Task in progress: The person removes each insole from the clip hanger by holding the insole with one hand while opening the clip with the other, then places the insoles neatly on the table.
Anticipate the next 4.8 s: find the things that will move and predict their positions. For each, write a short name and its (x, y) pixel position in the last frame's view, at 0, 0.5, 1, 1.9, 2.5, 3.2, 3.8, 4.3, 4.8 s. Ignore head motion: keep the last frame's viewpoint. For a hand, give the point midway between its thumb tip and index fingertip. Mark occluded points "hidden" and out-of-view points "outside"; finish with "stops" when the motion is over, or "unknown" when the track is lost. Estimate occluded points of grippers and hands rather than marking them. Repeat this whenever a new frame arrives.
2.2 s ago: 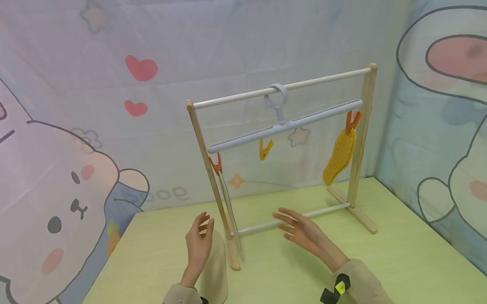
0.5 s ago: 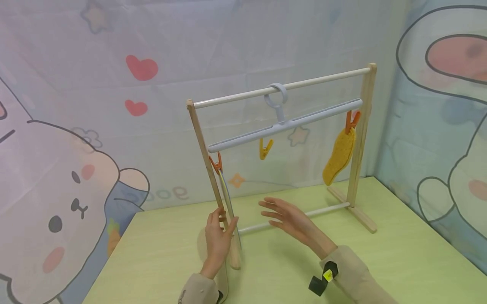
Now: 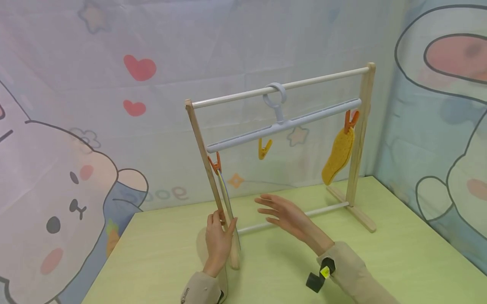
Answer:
blue insole: (229, 209) (229, 209) (228, 208) (230, 211) (232, 214) (233, 216) (234, 218) (235, 219) (238, 221)
left hand: (231, 211) (231, 211) (230, 211) (232, 214) (232, 214) (231, 215) (233, 217) (235, 219) (237, 222)
right hand: (262, 195) (261, 193) (259, 189) (251, 183) (246, 178) unknown

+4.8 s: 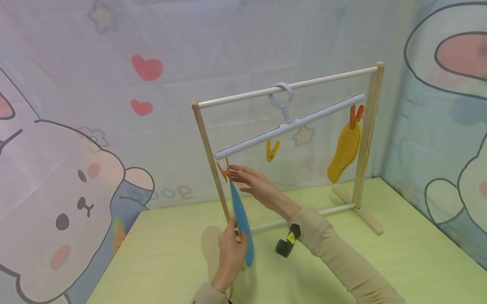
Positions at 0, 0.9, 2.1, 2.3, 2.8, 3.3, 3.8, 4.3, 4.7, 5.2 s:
blue insole: (243, 221) (245, 223) (249, 227) stops
orange clip: (224, 171) (227, 172) (229, 173) (229, 173) (230, 174) (230, 175) stops
left hand: (242, 222) (243, 225) (245, 227) (245, 227) (245, 228) (246, 228) (247, 228) (248, 230) stops

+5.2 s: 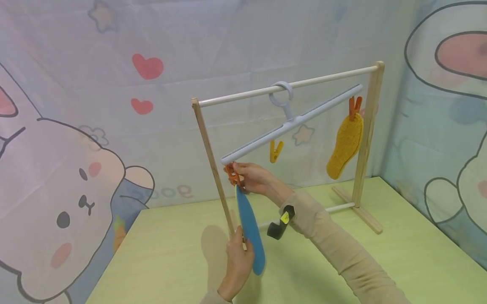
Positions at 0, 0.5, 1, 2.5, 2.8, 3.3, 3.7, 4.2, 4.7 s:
blue insole: (250, 229) (246, 230) (245, 232) (243, 233) stops
pale blue clip hanger: (291, 124) (292, 124) (294, 124) (293, 124) (292, 124) (288, 125) (280, 126) stops
orange clip: (233, 176) (232, 177) (232, 178) (231, 174) (228, 172) (223, 161) (221, 126) stops
left hand: (246, 232) (243, 233) (240, 232) (239, 233) stops
right hand: (228, 165) (228, 166) (228, 167) (227, 163) (229, 160) (228, 161) (229, 158) (233, 164) (239, 169)

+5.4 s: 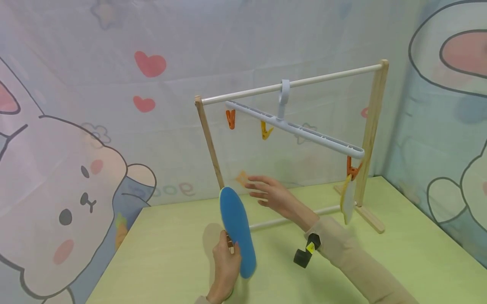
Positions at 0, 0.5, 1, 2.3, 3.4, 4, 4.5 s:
blue insole: (238, 231) (236, 231) (234, 233) (225, 237) (222, 244) (221, 248) (221, 252)
left hand: (235, 233) (232, 233) (231, 234) (223, 236) (217, 236) stops
right hand: (249, 180) (256, 187) (260, 194) (269, 208) (274, 214) (275, 215) (276, 217)

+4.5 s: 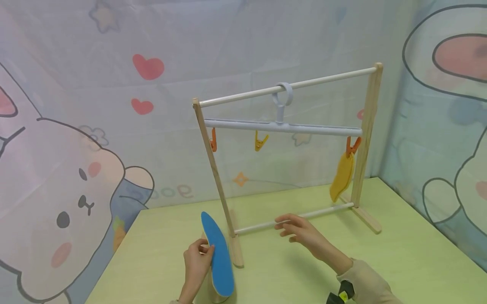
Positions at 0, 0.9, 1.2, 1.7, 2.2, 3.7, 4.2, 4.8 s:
blue insole: (219, 253) (220, 257) (221, 258) (220, 260) (219, 261) (219, 265) (212, 260) (212, 260)
left hand: (212, 238) (213, 242) (214, 242) (214, 245) (211, 247) (211, 244) (218, 240) (226, 237)
right hand: (274, 218) (277, 221) (277, 222) (277, 222) (280, 221) (294, 217) (304, 209) (314, 203)

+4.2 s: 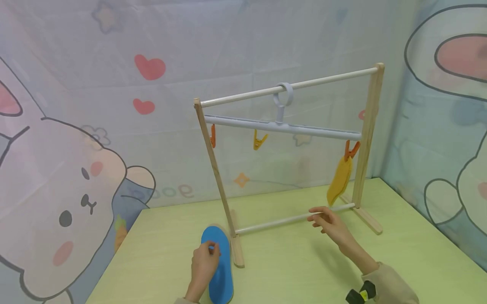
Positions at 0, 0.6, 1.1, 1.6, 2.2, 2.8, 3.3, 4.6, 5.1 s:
orange clip: (351, 151) (351, 151) (351, 151) (351, 151) (351, 151) (348, 146) (353, 150) (355, 159) (351, 164)
yellow insole: (340, 181) (340, 181) (340, 181) (340, 181) (340, 181) (340, 181) (337, 181) (334, 188) (334, 193)
left hand: (219, 239) (227, 236) (235, 237) (239, 237) (243, 238) (252, 234) (262, 228) (297, 212) (309, 210)
right hand: (305, 209) (315, 203) (321, 195) (332, 181) (345, 158) (343, 147) (344, 145) (339, 154) (335, 161)

